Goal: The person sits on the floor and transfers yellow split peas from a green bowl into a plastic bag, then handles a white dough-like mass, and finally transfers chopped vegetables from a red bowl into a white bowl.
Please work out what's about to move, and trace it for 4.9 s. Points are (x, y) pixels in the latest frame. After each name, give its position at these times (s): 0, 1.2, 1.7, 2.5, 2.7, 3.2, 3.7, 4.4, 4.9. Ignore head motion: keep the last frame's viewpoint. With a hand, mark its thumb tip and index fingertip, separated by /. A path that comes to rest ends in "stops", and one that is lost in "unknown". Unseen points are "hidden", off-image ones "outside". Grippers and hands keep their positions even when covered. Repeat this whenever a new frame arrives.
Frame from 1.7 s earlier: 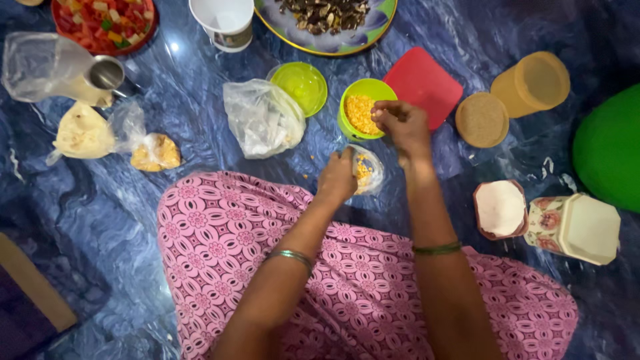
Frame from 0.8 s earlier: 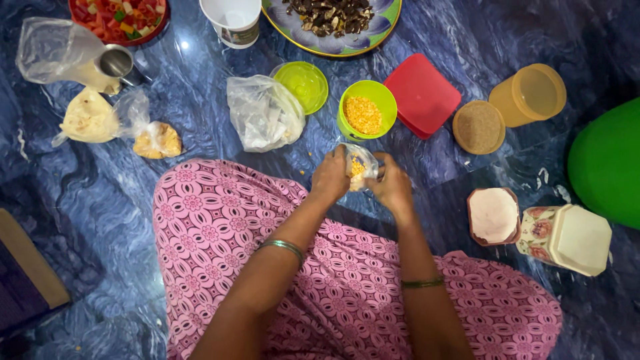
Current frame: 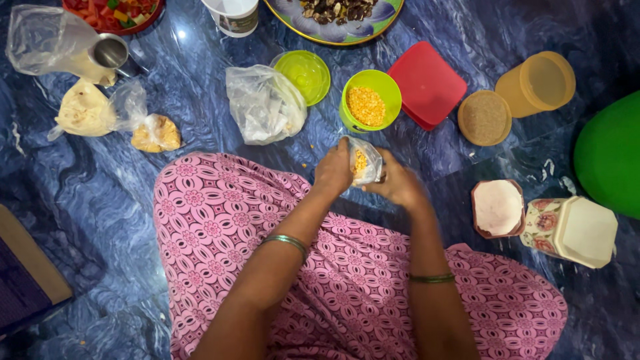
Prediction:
large crumpled translucent plastic bag: (265, 104) (265, 104) (265, 104) (265, 104) (265, 104) (265, 104) (185, 89) stops
left hand: (348, 171)/(343, 137) (347, 163)/(345, 151) (346, 167)/(345, 149) (343, 167)/(345, 150) (345, 169)/(346, 149) (349, 163)/(354, 148) (314, 130)/(287, 106) (346, 161)/(342, 141) (347, 165)/(342, 143)
right hand: (366, 190)/(376, 154) (364, 171)/(366, 152) (362, 164)/(359, 154) (379, 114)/(379, 110) (371, 110)/(368, 107) (366, 139)/(364, 132) (378, 149)/(376, 142) (371, 177)/(374, 152) (390, 152)/(387, 148)

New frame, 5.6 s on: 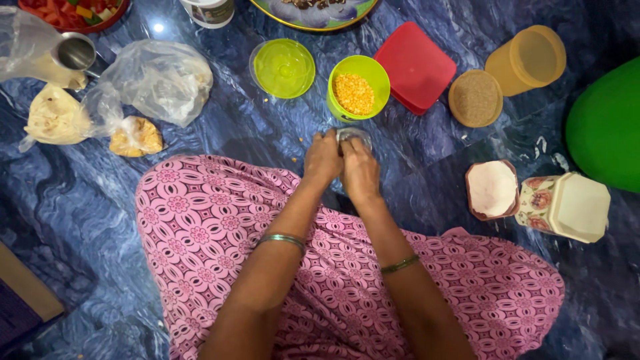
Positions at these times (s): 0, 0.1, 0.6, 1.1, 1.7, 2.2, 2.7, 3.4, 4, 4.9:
small clear plastic bag for split peas: (353, 138) (348, 140) (350, 154) (356, 152) (354, 151) (351, 146) (356, 144) (352, 144) (348, 145) (348, 156)
left hand: (338, 152)/(333, 133) (340, 155)/(333, 133) (339, 148)/(333, 129) (333, 147)/(329, 125) (342, 151)/(337, 133) (332, 149)/(333, 135) (335, 147)/(333, 134) (340, 151)/(332, 138) (347, 141)/(351, 139) (345, 151)/(350, 148)
right hand: (346, 161)/(342, 145) (347, 150)/(343, 141) (357, 145)/(354, 141) (378, 113)/(376, 106) (363, 102)/(361, 97) (361, 168)/(365, 157) (371, 158)/(378, 142) (361, 163)/(351, 153) (349, 170)/(346, 155) (347, 161)/(348, 146)

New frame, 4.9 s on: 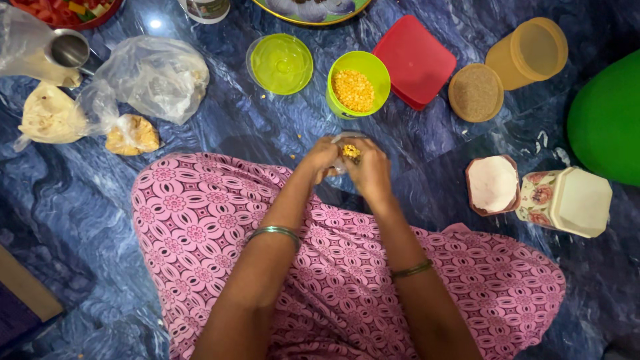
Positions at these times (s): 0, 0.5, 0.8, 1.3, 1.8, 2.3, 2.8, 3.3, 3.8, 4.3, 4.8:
small clear plastic bag for split peas: (347, 151) (348, 154) (355, 155) (356, 156) (351, 153) (352, 150) (354, 160) (359, 159) (352, 157) (353, 147) (344, 137)
left hand: (344, 146)/(349, 143) (345, 144)/(351, 144) (346, 141)/(353, 145) (345, 142)/(347, 142) (341, 147)/(351, 146) (346, 149)/(348, 146) (348, 155)/(347, 142) (348, 155)/(346, 142) (345, 150)/(343, 139) (342, 148)/(342, 138) (318, 117)/(343, 128)
right hand: (345, 156)/(346, 141) (353, 147)/(353, 142) (373, 125)/(373, 118) (382, 95)/(375, 91) (358, 155)/(356, 141) (355, 159)/(355, 145) (358, 152)/(356, 147) (374, 105)/(371, 97) (364, 149)/(362, 142) (365, 159)/(364, 150) (360, 154)/(361, 143)

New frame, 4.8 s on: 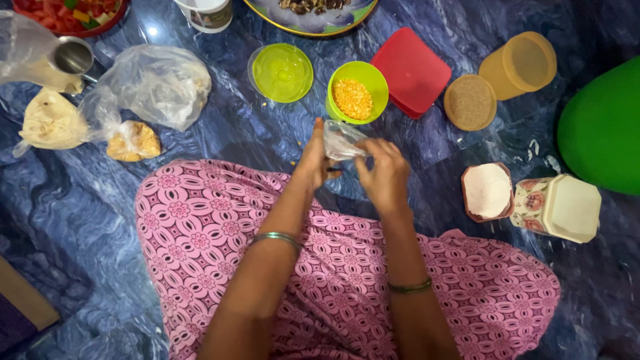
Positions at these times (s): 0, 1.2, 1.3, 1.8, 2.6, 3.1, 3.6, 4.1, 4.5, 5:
small clear plastic bag for split peas: (342, 141) (374, 153) (379, 154) (387, 158) (341, 120) (331, 110) (338, 102) (371, 90) (372, 92) (352, 74)
left hand: (317, 121)/(341, 132) (410, 166)/(368, 135) (413, 196)/(382, 144) (404, 198)/(408, 156) (322, 125)/(330, 118) (310, 119)/(321, 108) (316, 114)/(320, 107) (361, 108)/(362, 81) (329, 100)/(326, 84) (349, 113)/(336, 96)
right hand: (358, 157)/(359, 146) (393, 153)/(370, 145) (395, 156)/(373, 147) (387, 155)/(369, 147) (390, 141)/(382, 133) (402, 121)/(388, 114) (382, 88)/(375, 80) (392, 93)/(369, 79) (393, 87)/(373, 75) (386, 86)/(359, 76)

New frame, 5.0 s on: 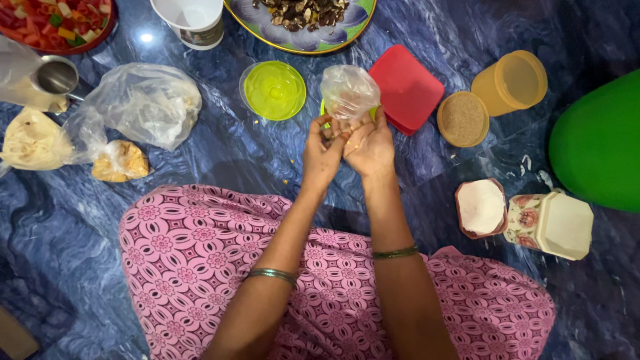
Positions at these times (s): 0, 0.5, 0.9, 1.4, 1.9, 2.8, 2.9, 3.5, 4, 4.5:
small clear plastic bag for split peas: (349, 94) (326, 80) (271, 68) (236, 64) (231, 111) stops
round lime-green lid: (274, 90) (274, 90) (274, 90) (274, 90) (277, 91) (386, 147) (377, 160) (343, 197) (333, 205) (321, 218)
left hand: (345, 134)/(332, 117) (316, 116)/(316, 111) (299, 122)/(304, 112) (305, 140)/(301, 132) (303, 148)/(301, 145) (337, 138)/(330, 125) (345, 139)/(330, 124) (353, 153)/(339, 131) (311, 160)/(297, 119) (82, 172)/(43, 154)
right hand: (383, 107)/(356, 97) (359, 74)/(340, 84) (282, 126)/(277, 120) (251, 119)/(235, 105) (277, 129)/(278, 122) (417, 148)/(410, 142) (401, 151)/(393, 146) (348, 182)/(357, 157) (339, 183)/(351, 163) (336, 191)/(346, 169)

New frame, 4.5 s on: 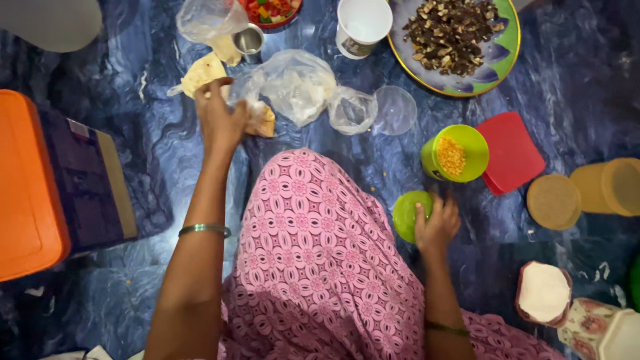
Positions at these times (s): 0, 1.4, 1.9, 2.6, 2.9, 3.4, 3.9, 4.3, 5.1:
round lime-green lid: (414, 216) (500, 228) stops
small knotted bag of yellow-orange food: (255, 116) (427, 182) (432, 197) (435, 189) (438, 216) (435, 197) (437, 211) (444, 198) (430, 224)
left hand: (245, 102)/(228, 77) (438, 171)/(436, 164) (446, 184)/(444, 188) (440, 195)/(453, 157) (453, 225)/(473, 185) (439, 191)/(446, 178) (451, 192)/(450, 188) (448, 190)/(453, 190) (433, 216)/(453, 208)
right hand: (418, 205)/(434, 189) (475, 202)/(471, 185) (454, 194)/(448, 185) (463, 207)/(473, 183) (450, 214)/(453, 209) (471, 213)/(469, 199) (463, 215)/(458, 209) (449, 222)/(453, 209) (452, 217)/(457, 212)

